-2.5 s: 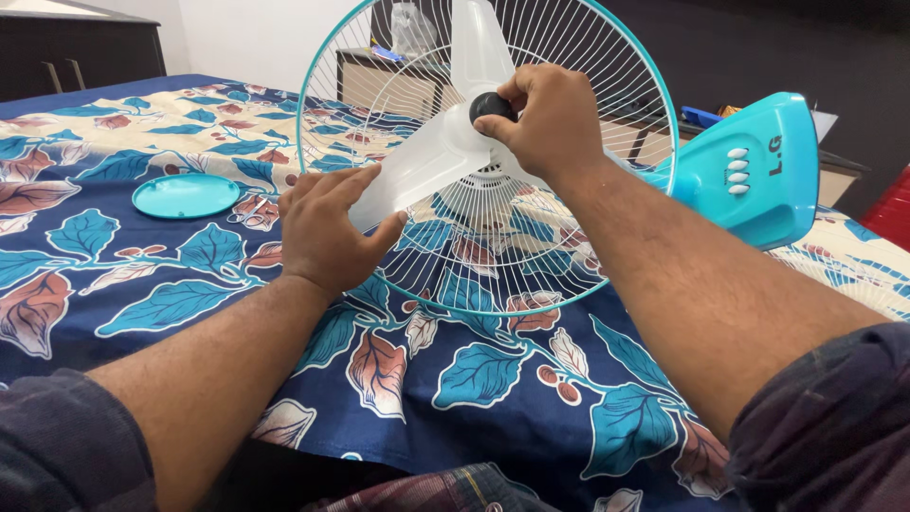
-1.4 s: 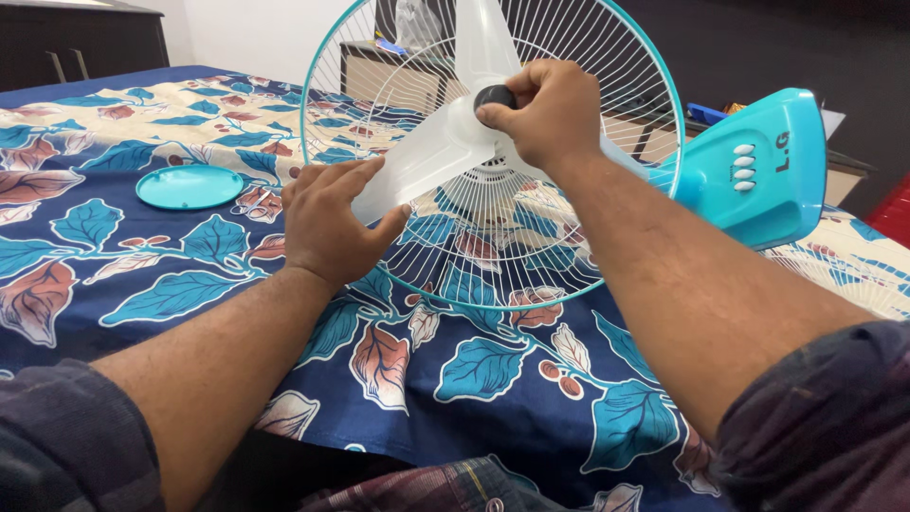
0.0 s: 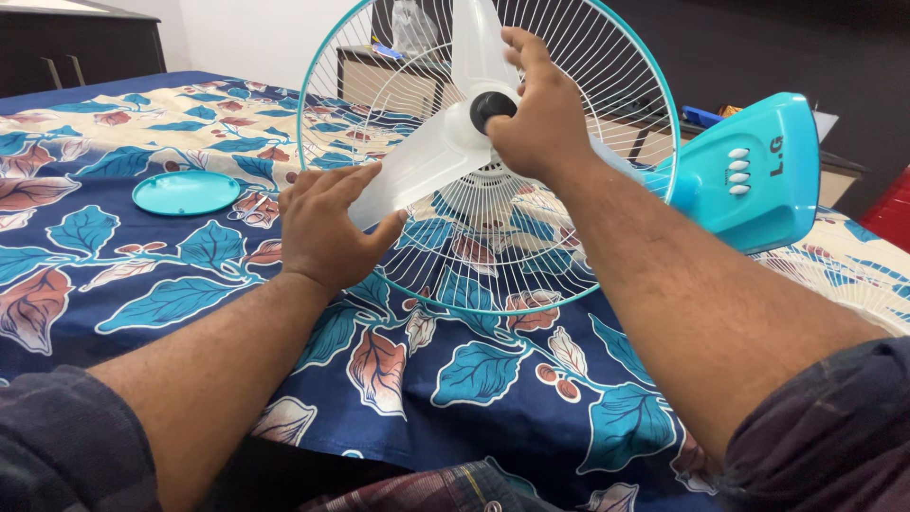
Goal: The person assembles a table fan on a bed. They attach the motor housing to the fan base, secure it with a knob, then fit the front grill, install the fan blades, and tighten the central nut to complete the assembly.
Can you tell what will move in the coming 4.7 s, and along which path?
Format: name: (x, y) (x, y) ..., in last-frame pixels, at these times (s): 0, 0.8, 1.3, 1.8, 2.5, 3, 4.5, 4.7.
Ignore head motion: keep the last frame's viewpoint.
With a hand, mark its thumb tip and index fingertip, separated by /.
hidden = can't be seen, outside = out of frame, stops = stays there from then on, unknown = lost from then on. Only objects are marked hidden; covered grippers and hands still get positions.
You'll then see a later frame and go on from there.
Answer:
white three-blade fan rotor: (466, 131) (469, 135) (507, 141) (506, 145) (482, 133) (458, 130) stops
left hand: (401, 216)/(378, 168) (400, 216)/(375, 165) (509, 172)/(494, 81) (498, 173)/(475, 120) (388, 154)/(338, 115) (376, 189)/(360, 174) (351, 174)/(323, 165) (346, 172)/(321, 167)
right hand: (496, 115)/(510, 27) (532, 120)/(556, 42) (558, 199)/(599, 161) (558, 202)/(598, 168) (552, 152)/(570, 134) (474, 124)/(496, 100) (494, 119)/(493, 92) (482, 121)/(502, 84)

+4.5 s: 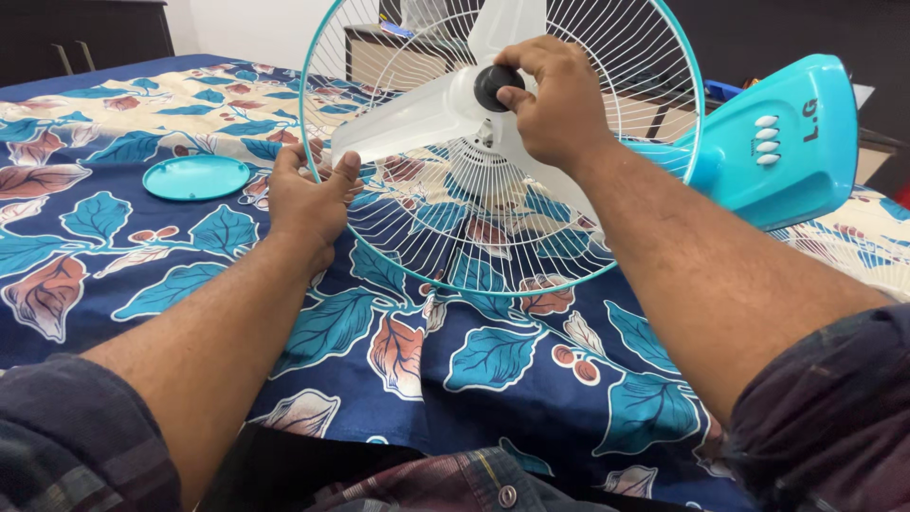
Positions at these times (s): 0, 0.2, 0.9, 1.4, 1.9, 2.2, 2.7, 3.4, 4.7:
turquoise table fan: (583, 146) (582, 147) (576, 146) (558, 153) (567, 156) (565, 157) (559, 151) stops
left hand: (353, 155)/(325, 147) (349, 153)/(322, 149) (343, 148)/(322, 147) (331, 145)/(340, 160) (334, 139)/(345, 159) (342, 143)/(349, 155) (330, 161)/(327, 138) (344, 158)/(349, 150) (333, 137)/(346, 156)
right hand: (501, 94)/(501, 65) (489, 97)/(510, 57) (499, 99)/(500, 58) (755, 138)/(809, 142) (728, 204)/(798, 198) (717, 220)/(792, 225) (715, 242)/(790, 253) (516, 91)/(549, 73) (479, 85)/(519, 80)

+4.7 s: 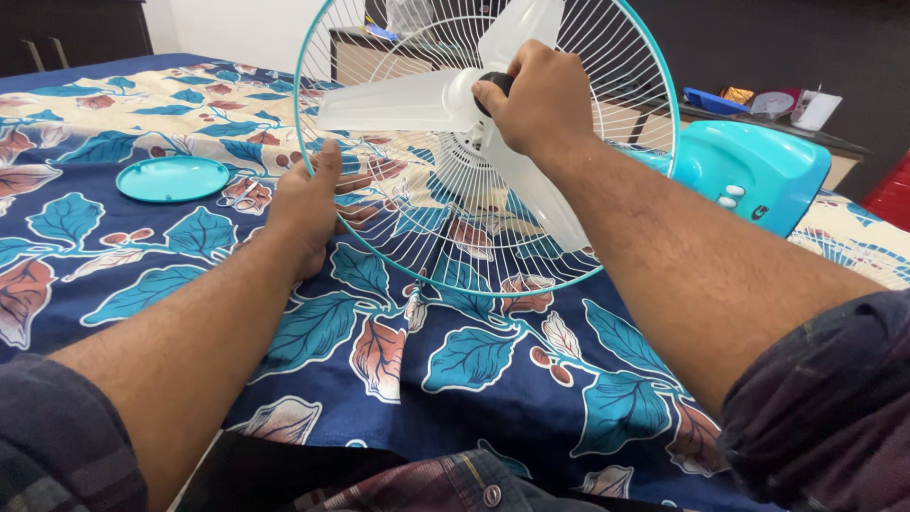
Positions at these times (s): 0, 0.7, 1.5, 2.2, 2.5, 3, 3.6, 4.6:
left hand: (330, 140)/(343, 159) (346, 122)/(324, 88) (341, 111)/(316, 94) (357, 143)/(319, 111) (366, 158)/(316, 117) (364, 164)/(307, 109) (399, 188)/(328, 110) (336, 159)/(337, 174)
right hand: (478, 90)/(517, 85) (478, 91)/(516, 82) (476, 89)/(508, 82) (475, 103)/(514, 88) (484, 97)/(513, 92) (491, 108)/(501, 76) (481, 104)/(518, 98) (625, 185)/(601, 193)

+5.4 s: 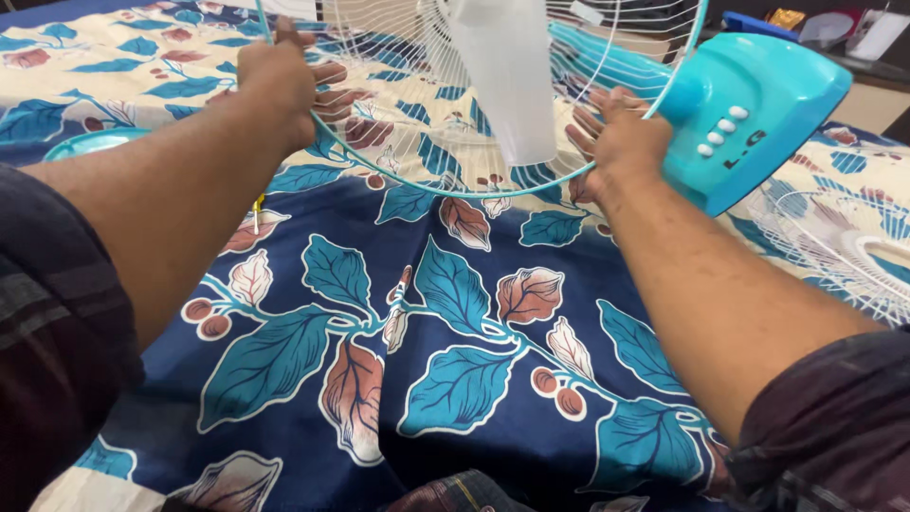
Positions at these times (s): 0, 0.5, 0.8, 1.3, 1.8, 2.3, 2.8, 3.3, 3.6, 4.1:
turquoise table fan: (576, 71) (541, 85) (524, 63) (535, 64) stops
yellow screwdriver: (259, 208) (259, 208) (259, 208) (259, 208) (173, 189) outside outside outside hidden hidden
white wire front grill: (874, 256) (874, 256) (874, 256) (874, 256) (874, 256) (874, 256) (874, 256) (874, 256) outside (880, 265)
left hand: (285, 15)/(316, 36) (272, 56)/(293, 77) (308, 95)/(302, 117) (220, 152)/(216, 146) (218, 191)/(203, 181) (51, 159)/(72, 152) (58, 150)/(64, 147) (82, 151)/(76, 150) (108, 162)/(88, 160) (132, 148)/(97, 144)
right hand: (612, 95)/(616, 93) (577, 117)/(577, 113) (572, 88)/(652, 100) (421, 230)/(431, 225) (423, 239)/(422, 202) (662, 274)/(680, 224) (700, 289)/(708, 251) (698, 286)/(723, 250) (813, 264)/(876, 222) (813, 291)/(858, 267)

